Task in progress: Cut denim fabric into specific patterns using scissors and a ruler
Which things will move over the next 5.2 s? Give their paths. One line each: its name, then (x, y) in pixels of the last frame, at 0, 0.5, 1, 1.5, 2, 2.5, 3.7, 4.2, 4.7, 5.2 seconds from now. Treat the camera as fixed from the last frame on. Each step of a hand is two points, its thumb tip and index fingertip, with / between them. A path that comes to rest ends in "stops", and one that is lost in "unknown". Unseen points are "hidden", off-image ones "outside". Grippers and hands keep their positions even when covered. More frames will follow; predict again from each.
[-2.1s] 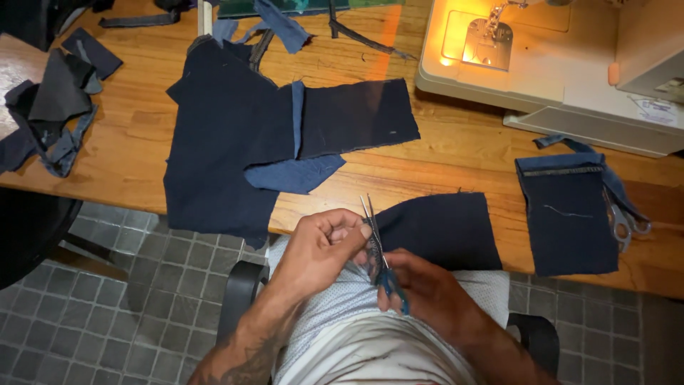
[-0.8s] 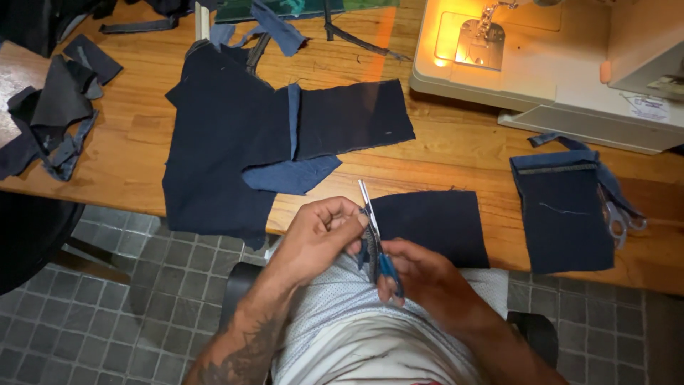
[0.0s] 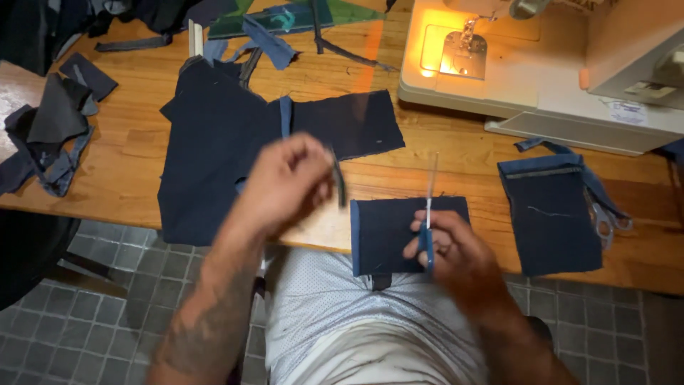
blue-handled scissors: (429, 219) (470, 188) (513, 235) (500, 241) (511, 222) (431, 336) (410, 308) (409, 303) (410, 308) (407, 299)
dark denim rectangle with blue hem: (401, 233) (401, 233) (357, 159) (345, 171) stops
dark denim rectangle with white thread: (550, 217) (550, 217) (503, 217) (486, 217) (460, 225) (467, 229) (460, 235) (458, 237) (456, 241) (453, 241)
dark denim rectangle with blue hem: (342, 124) (342, 124) (313, 114) (326, 115) stops
thin denim seam strip: (339, 180) (327, 23) (342, 56) stops
thin denim seam strip: hidden hidden hidden hidden hidden hidden (397, 239) (395, 240) (394, 250) (390, 256)
left hand: (333, 157)/(331, 169) (372, 65)/(363, 73) (367, 193)/(352, 169) (439, 203)/(428, 206) (406, 242)/(408, 258) (407, 266)/(408, 280) (400, 271)/(401, 282) (401, 279)/(397, 289) (397, 254)/(396, 267) (392, 258)/(393, 268)
right hand: (418, 256)/(415, 222) (462, 201)/(478, 169) (508, 264)/(503, 230) (503, 275)/(502, 234) (517, 261)/(522, 214) (452, 384)/(423, 346) (415, 342)/(400, 310) (416, 336)/(399, 304) (419, 342)/(399, 309) (417, 333)/(397, 307)

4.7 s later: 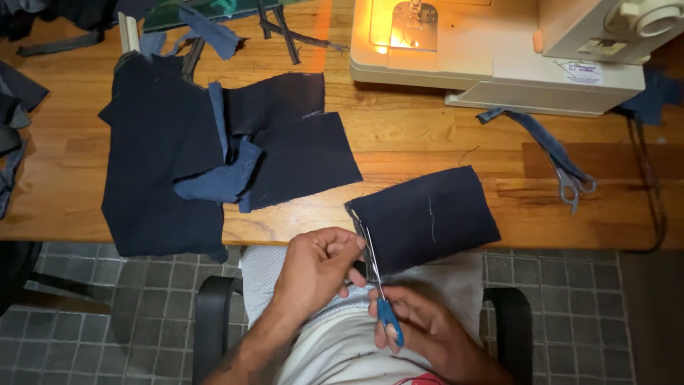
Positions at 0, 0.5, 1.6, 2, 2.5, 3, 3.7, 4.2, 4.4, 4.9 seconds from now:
blue-handled scissors: (381, 293) (377, 284) (375, 285) (371, 283) (369, 281) (367, 285) (369, 272) (370, 263) (405, 237) (517, 167)
dark denim rectangle with white thread: (426, 219) (424, 219) (423, 221) (420, 220) (417, 218) (412, 219) (418, 228) (420, 226) (400, 199) (386, 210)
thin denim seam strip: (360, 235) (358, 242) (359, 267) (356, 267) (355, 269) (346, 261) (350, 271) (353, 268) (347, 218) (250, 14)
left hand: (363, 240)/(364, 253) (360, 244)/(363, 253) (355, 236)/(355, 248) (349, 242)/(352, 255) (348, 246)/(350, 256) (341, 235)/(341, 240) (352, 243)/(349, 249) (356, 241)/(353, 244) (336, 218)/(336, 221) outside
right hand: (390, 326)/(371, 295) (387, 317)/(369, 293) (384, 318)/(369, 292) (380, 312)/(366, 286) (379, 309)/(366, 290) (384, 317)/(363, 289) (386, 315)/(364, 290) (385, 302)/(366, 271) (438, 269)/(412, 244) (533, 202)/(531, 168)

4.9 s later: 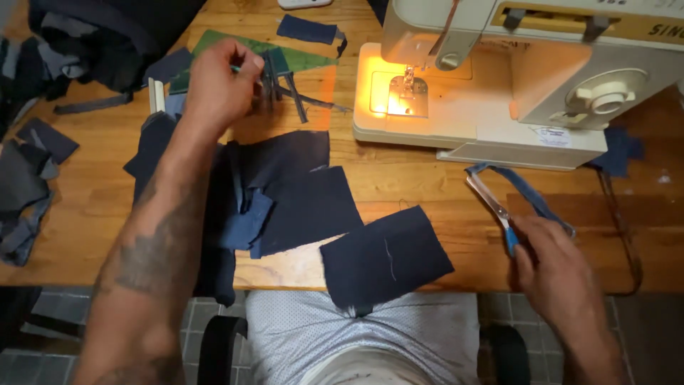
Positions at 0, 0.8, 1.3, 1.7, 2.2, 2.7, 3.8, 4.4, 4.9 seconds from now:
blue-handled scissors: (502, 217) (498, 202) stops
dark denim rectangle with blue hem: (308, 210) (307, 171) (303, 178) stops
dark denim rectangle with white thread: (387, 258) (387, 258) (377, 252) (384, 251) (373, 249) (375, 236) (378, 239) (392, 248) (387, 241)
dark denim rectangle with blue hem: (283, 155) (260, 129) stops
thin denim seam strip: (266, 86) (287, 75) stops
left hand: (259, 60)/(255, 73) (310, 203)/(301, 176) (325, 247)/(317, 246) (332, 249)/(327, 241) (367, 241)/(365, 234) (365, 248)/(358, 233) (384, 257)/(368, 200) (391, 267)/(364, 181) (370, 234)/(368, 213)
right hand: (519, 250)/(514, 218) (517, 232)/(503, 203) (401, 237)/(420, 209) (414, 236)/(428, 219) (372, 245)/(380, 240) (380, 248)/(367, 231) (406, 252)/(415, 213) (427, 240)/(435, 233) (414, 226)/(419, 228)

